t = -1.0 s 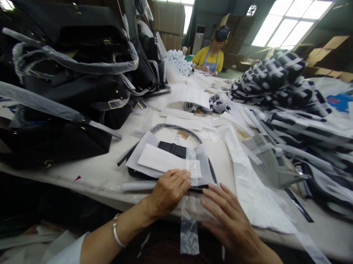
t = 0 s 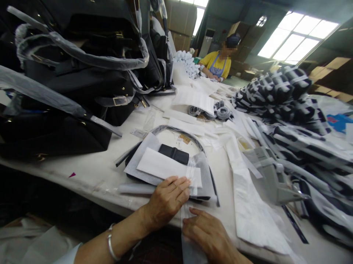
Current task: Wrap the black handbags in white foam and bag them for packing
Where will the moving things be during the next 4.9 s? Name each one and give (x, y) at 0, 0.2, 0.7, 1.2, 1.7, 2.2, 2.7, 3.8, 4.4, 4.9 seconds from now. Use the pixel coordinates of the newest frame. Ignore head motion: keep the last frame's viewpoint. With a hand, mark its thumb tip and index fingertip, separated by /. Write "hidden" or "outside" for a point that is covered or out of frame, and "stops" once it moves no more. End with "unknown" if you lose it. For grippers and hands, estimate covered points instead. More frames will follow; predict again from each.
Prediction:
translucent wrapping strip: (191, 205) (190, 202) (191, 207) (194, 184) (190, 169) (192, 170) (197, 176) (210, 177) (211, 177) (190, 173)
left hand: (187, 195)/(191, 191) (188, 194)/(191, 191) (187, 194)/(191, 191) (186, 194)/(190, 192) (192, 198)/(190, 188) (190, 193)/(191, 187) (193, 195)/(193, 181) stops
right hand: (193, 232)/(184, 236) (194, 235)/(184, 237) (196, 246)/(186, 242) (199, 195)/(186, 195) (187, 171)/(193, 178) (188, 169)/(191, 174) (193, 165)/(192, 160) (289, 176)/(287, 182) (314, 200)/(322, 215) (249, 190)/(255, 196)

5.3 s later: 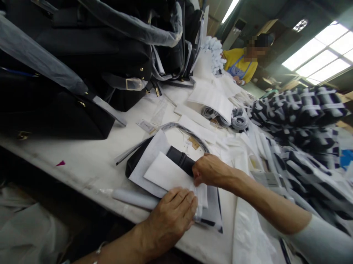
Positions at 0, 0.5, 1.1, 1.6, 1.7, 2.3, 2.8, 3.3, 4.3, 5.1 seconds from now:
black handbag with white foam wrapping: (174, 176) (174, 177) (175, 175) (176, 176) (176, 176) (177, 183) (196, 188) stops
translucent wrapping strip: (201, 194) (200, 193) (201, 192) (200, 192) (201, 192) (223, 198) stops
left hand: (195, 217)/(198, 200) (196, 216)/(199, 200) (197, 217)/(199, 202) (195, 217)/(200, 203) (195, 217)/(200, 203) (171, 198)/(175, 179) (175, 213)/(188, 193) (160, 210)/(168, 201) (172, 184)/(173, 168) (172, 199)/(174, 195)
right hand: (196, 182)/(199, 181) (195, 169)/(195, 156) (196, 178)/(199, 168) (195, 168)/(198, 166) (201, 165)/(201, 163) (173, 216)/(179, 194) (201, 209)/(204, 187) (189, 213)/(180, 200) (191, 199)/(190, 178) (184, 200)/(185, 181)

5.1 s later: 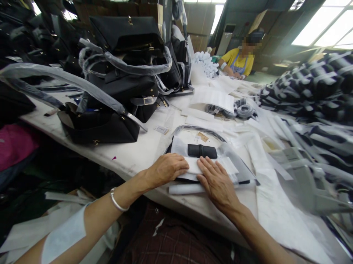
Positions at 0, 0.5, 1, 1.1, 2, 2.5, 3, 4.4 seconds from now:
black handbag with white foam wrapping: (205, 164) (204, 164) (203, 163) (204, 163) (204, 163) (204, 163) (202, 158) (195, 161)
left hand: (188, 171)/(189, 169) (181, 180)/(188, 170) (183, 180)/(189, 170) (183, 178)/(189, 171) (184, 174)/(191, 170) (186, 176)/(190, 171) (181, 166)/(192, 161) (171, 170)/(182, 166)
right hand: (199, 175)/(197, 161) (192, 184)/(195, 163) (191, 181)/(195, 161) (195, 183)/(195, 162) (208, 176)/(200, 163) (202, 178)/(194, 165) (198, 168)/(191, 157) (268, 188)/(265, 193)

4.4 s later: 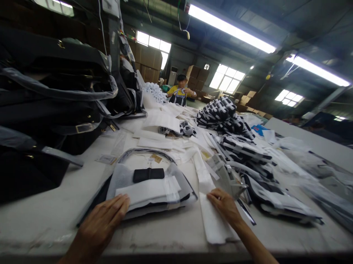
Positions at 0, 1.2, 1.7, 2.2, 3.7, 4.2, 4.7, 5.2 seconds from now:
black handbag with white foam wrapping: (146, 191) (144, 189) (145, 188) (145, 180) (158, 186) (161, 185) (165, 181) (166, 181)
translucent wrapping strip: hidden (217, 164) (238, 174) (231, 187) (153, 225) (162, 223) (169, 220) (165, 216)
left hand: (115, 215)/(130, 204) (116, 215)/(131, 204) (116, 215)/(129, 200) (107, 202)/(113, 186) (143, 209)/(151, 198) (148, 207)/(155, 197) (157, 200)/(162, 191) (160, 199)/(164, 191)
right hand: (208, 194)/(208, 200) (215, 169)/(219, 172) (241, 169)/(241, 165) (247, 226)/(232, 214) (166, 183)/(165, 187) (150, 159)/(157, 159) (153, 159)/(158, 157) unknown

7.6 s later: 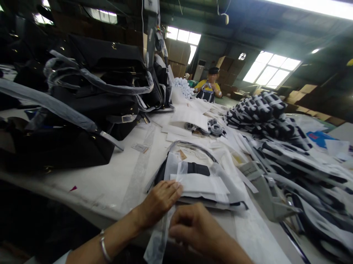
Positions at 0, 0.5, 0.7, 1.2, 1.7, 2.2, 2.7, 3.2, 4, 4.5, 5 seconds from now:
black handbag with white foam wrapping: (196, 183) (190, 179) (188, 178) (187, 178) (190, 180) (192, 182) (193, 182) (194, 183) (198, 183) (198, 185) (195, 186)
translucent wrapping strip: (168, 213) (170, 198) (169, 196) (167, 203) (163, 207) (164, 211) (166, 208) (166, 209) (169, 207) (172, 207) (176, 188)
right hand: (175, 224)/(173, 228) (183, 164)/(179, 159) (180, 159)/(175, 158) (178, 160)/(174, 160) (173, 159)/(174, 163) (179, 181)/(175, 183) (166, 141)/(166, 144) (180, 186)/(174, 186) (168, 256)/(161, 239) (180, 237)/(168, 239) (184, 204)/(178, 201)

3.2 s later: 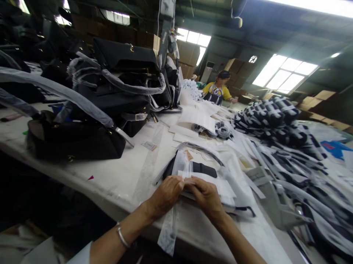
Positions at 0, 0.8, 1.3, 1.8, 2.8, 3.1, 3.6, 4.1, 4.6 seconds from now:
translucent wrapping strip: (174, 205) (177, 205) (180, 205) (184, 186) (178, 203) (178, 207) (181, 187) (183, 173) (182, 172)
left hand: (183, 190)/(187, 184) (179, 191)/(189, 188) (182, 190)/(189, 188) (181, 192)/(188, 184) (184, 192)/(187, 186) (183, 191)/(188, 183) (180, 193)/(187, 189) (184, 183)/(182, 188) (183, 176)/(181, 181)
right hand: (188, 185)/(182, 184) (176, 249)/(169, 233) (188, 232)/(177, 233) (192, 201)/(187, 199) (189, 231)/(177, 230) (186, 238)/(174, 236) (184, 202)/(180, 206) (186, 173)/(188, 177) (187, 174)/(189, 178)

